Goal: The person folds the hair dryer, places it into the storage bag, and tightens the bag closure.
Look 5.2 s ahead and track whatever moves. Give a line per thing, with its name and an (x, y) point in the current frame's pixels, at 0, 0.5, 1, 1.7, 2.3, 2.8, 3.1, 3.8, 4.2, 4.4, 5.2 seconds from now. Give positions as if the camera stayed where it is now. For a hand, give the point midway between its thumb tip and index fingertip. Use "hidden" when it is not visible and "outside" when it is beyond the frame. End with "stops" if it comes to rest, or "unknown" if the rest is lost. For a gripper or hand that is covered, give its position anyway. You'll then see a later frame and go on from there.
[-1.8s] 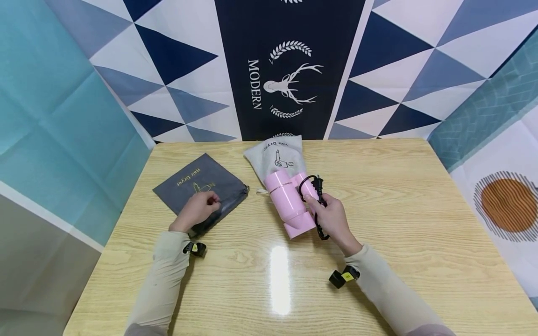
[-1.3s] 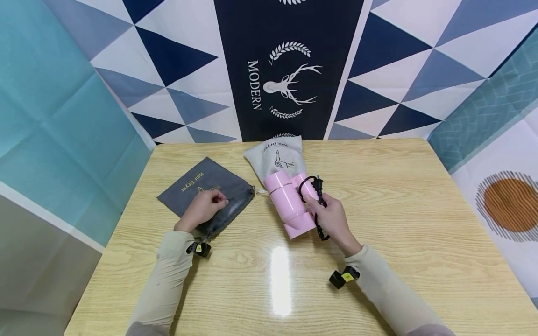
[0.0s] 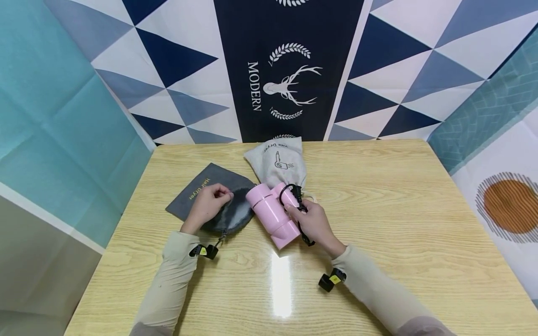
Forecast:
dark gray drawstring bag: (212, 199) (213, 202) (213, 203) (214, 203) (214, 203) (221, 200) (226, 198) stops
pink folded hair dryer: (275, 214) (264, 221) (258, 228) (258, 230) (258, 229) (256, 226) stops
left hand: (241, 195) (242, 196) (242, 204) (255, 197) (258, 194) (261, 189) (265, 188) (262, 199) (251, 207) stops
right hand: (300, 211) (286, 217) (280, 224) (278, 225) (278, 224) (274, 221) (269, 220) (271, 218) (275, 219) (279, 220) (281, 219)

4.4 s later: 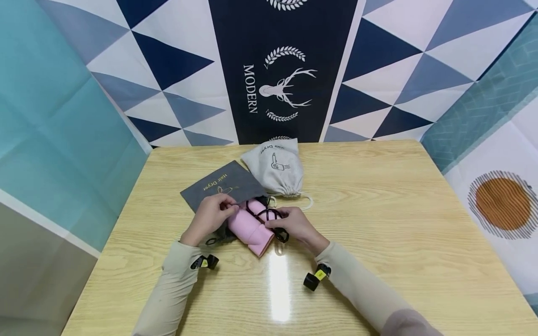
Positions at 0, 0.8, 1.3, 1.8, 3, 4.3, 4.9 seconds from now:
left hand: (247, 208) (250, 209) (255, 210) (260, 212) (257, 215) (258, 217) (237, 228)
right hand: (276, 220) (278, 219) (272, 212) (264, 212) (272, 215) (265, 210) (280, 204)

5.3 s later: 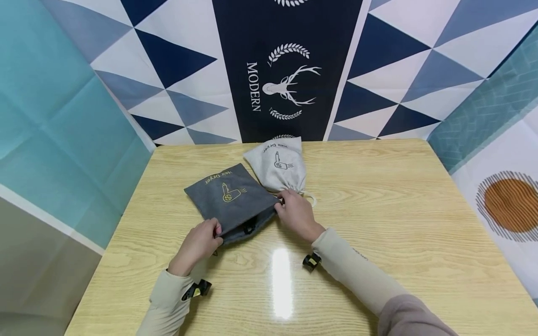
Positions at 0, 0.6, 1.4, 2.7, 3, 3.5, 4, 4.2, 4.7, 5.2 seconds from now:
left hand: (228, 237) (225, 237) (224, 238) (205, 236) (199, 225) (182, 214) (181, 217) (178, 220) (172, 219) (160, 218)
right hand: (286, 200) (278, 197) (281, 208) (295, 218) (303, 208) (322, 193) (326, 199) (328, 199) (332, 196) (339, 189)

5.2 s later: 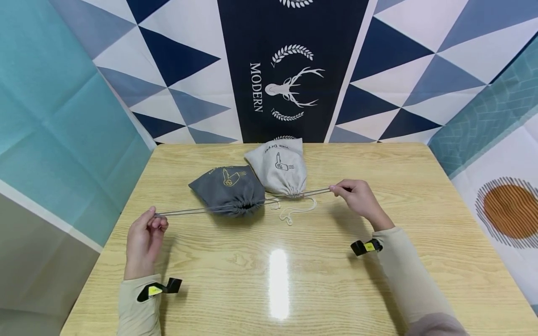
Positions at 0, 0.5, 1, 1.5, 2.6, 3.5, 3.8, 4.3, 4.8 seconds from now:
dark gray drawstring bag: (230, 189) (229, 192) (228, 193) (228, 194) (230, 194) (225, 180) (224, 175) stops
left hand: (160, 217) (156, 217) (146, 219) (142, 221) (158, 203) (161, 189) (162, 188) (164, 194) (172, 192)
right hand: (341, 191) (345, 193) (352, 192) (356, 193) (365, 190) (345, 181) (341, 182) (340, 191) (340, 206)

